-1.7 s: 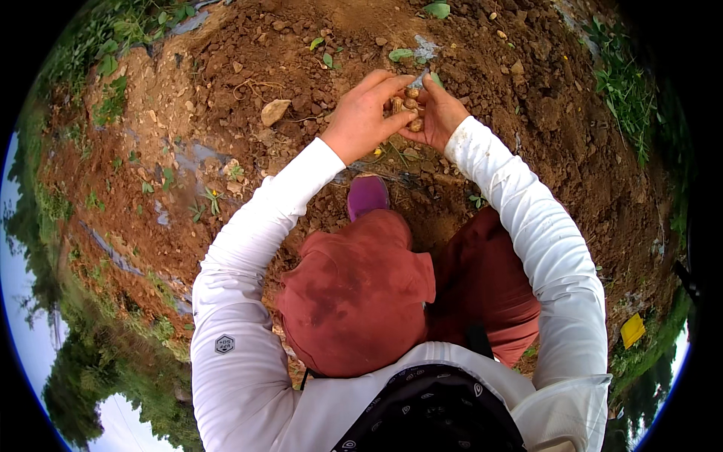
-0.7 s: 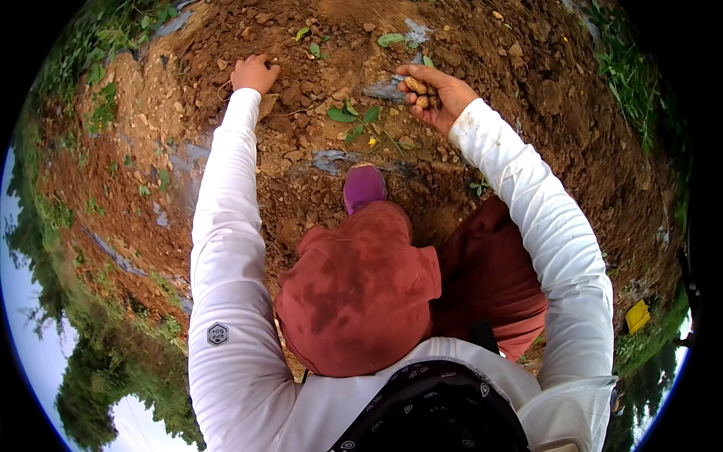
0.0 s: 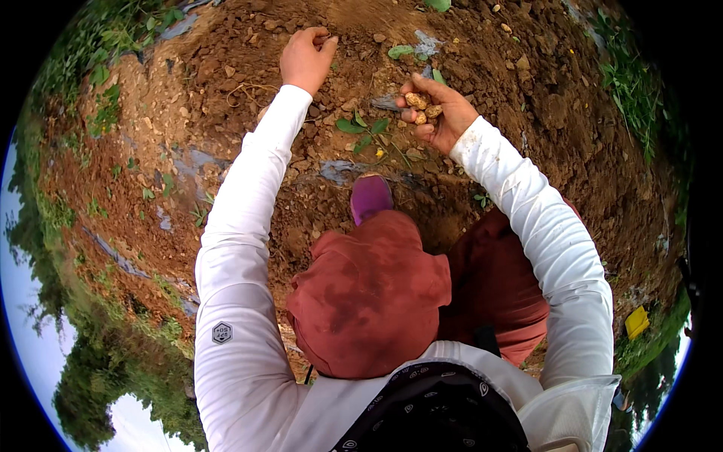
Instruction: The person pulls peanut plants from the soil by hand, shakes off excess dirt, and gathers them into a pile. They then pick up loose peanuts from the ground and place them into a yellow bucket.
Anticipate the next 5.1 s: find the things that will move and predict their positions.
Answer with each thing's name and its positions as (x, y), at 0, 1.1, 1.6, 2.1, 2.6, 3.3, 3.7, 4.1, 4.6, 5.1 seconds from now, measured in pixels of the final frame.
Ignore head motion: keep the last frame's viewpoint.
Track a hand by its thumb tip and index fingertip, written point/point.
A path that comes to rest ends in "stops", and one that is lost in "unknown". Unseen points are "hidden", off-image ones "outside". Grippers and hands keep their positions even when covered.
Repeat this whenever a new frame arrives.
handful of peanuts: (421, 107) (412, 106) (421, 101) (421, 101) (413, 100) (326, 113) (336, 107) (533, 141) (616, 226) (609, 219)
left hand: (337, 39)/(324, 33) (205, 100)/(194, 108) (187, 103)/(188, 98) (202, 82)/(198, 81) (215, 86)/(205, 81) (301, 111)/(293, 96) (245, 78)/(243, 81) (382, 53)/(379, 41) (487, 24)/(500, 21) (518, 43)/(514, 34)
right hand: (421, 75)/(409, 92) (410, 80)/(399, 92) (425, 76)/(412, 84) (424, 75)/(410, 83) (417, 72)/(402, 82) (334, 83)/(314, 100) (335, 75)/(322, 94) (552, 125)/(531, 116) (632, 224)/(628, 210) (623, 212)/(614, 203)

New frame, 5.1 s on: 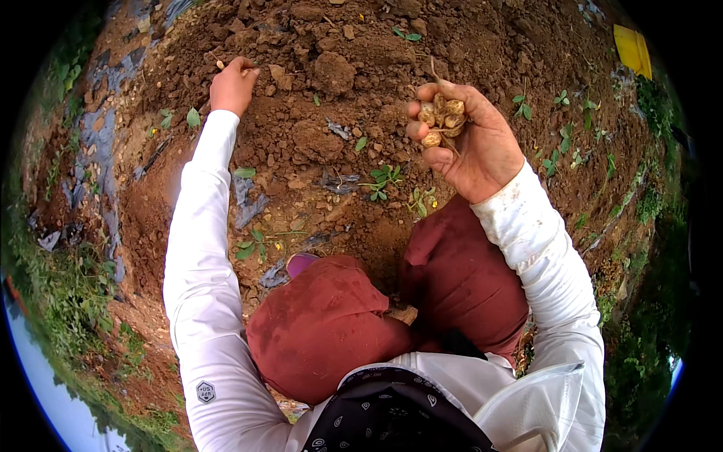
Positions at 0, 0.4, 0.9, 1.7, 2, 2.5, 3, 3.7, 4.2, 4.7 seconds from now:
handful of peanuts: (442, 118) (449, 102) (459, 84) (508, 127) (520, 128) (498, 114) (502, 120) (476, 113) (487, 114) (525, 143)
left hand: (255, 69)/(248, 65) (387, 114)/(392, 69) (337, 93)/(359, 71) (399, 76)/(420, 68) (363, 55)/(391, 48) (352, 62)/(324, 31) (326, 70)/(304, 50) (351, 68)/(318, 51) (344, 54)/(331, 51) (222, 72)/(228, 55)
right hand: (454, 83)/(427, 95) (374, 52)/(346, 57) (475, 49)/(450, 48) (525, 105)/(515, 102) (536, 106)/(529, 106) (512, 88)/(501, 89) (516, 93)/(503, 92) (490, 83)/(471, 83) (501, 87)/(484, 85) (541, 118)/(527, 113)

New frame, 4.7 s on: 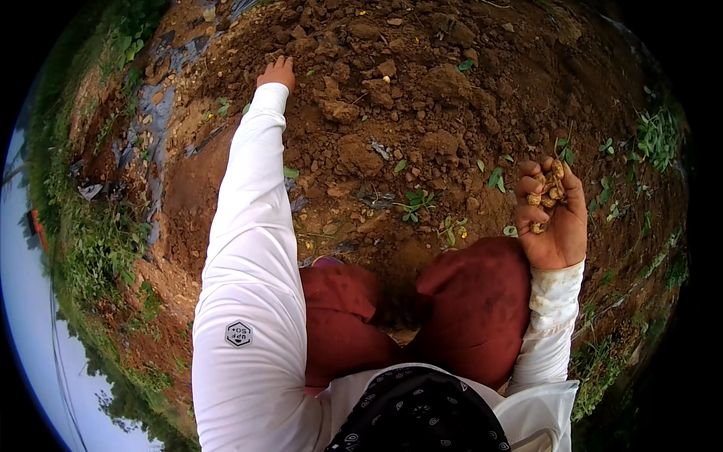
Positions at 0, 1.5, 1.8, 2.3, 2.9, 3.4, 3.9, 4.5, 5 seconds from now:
handful of peanuts: (547, 192) (518, 167) (509, 159) hidden hidden (511, 157) (448, 180) (393, 194) (411, 198)
peanut with long stem: hidden hidden hidden hidden hidden hidden hidden (336, 138) (421, 193)
left hand: (280, 73)/(288, 57) (388, 87)/(370, 81) (404, 36)/(401, 41) (550, 153)/(551, 142) (556, 206)/(558, 176) (342, 173)/(333, 146) (226, 183)/(211, 189) (329, 146)/(329, 126) (322, 139)/(330, 113)
right hand: (567, 168)/(552, 162) (536, 141)/(515, 137) (528, 126)/(508, 126) (540, 132)/(513, 115) (539, 136)/(512, 113) (528, 122)/(509, 118) (463, 134)/(431, 142) (392, 152)/(367, 167) (413, 149)/(384, 167)

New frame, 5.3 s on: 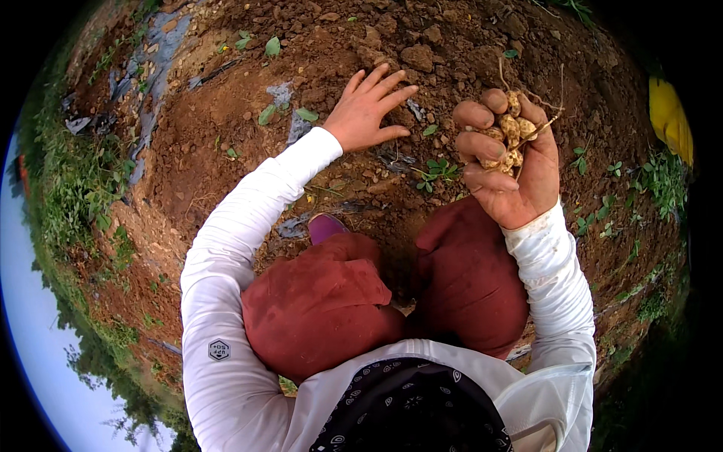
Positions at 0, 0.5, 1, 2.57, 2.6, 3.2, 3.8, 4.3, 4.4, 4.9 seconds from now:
handful of peanuts: (506, 133) (529, 111) (525, 113) (479, 405) (482, 406) (555, 439) (617, 400) hidden hidden hidden
peanut with long stem: (525, 129) (557, 121) (554, 118) hidden hidden hidden hidden hidden hidden hidden
left hand: (407, 131)/(415, 87) (352, 92)/(348, 65) (396, 74)/(402, 22) (269, 416)/(262, 389) (272, 422)/(265, 393) (154, 397)/(120, 358) (124, 382)/(111, 325) (238, 439)/(210, 385) outside/(280, 443) unknown
right hand: (526, 96)/(505, 102) (565, 93)/(553, 86) (559, 97)/(546, 93) outside outside unknown

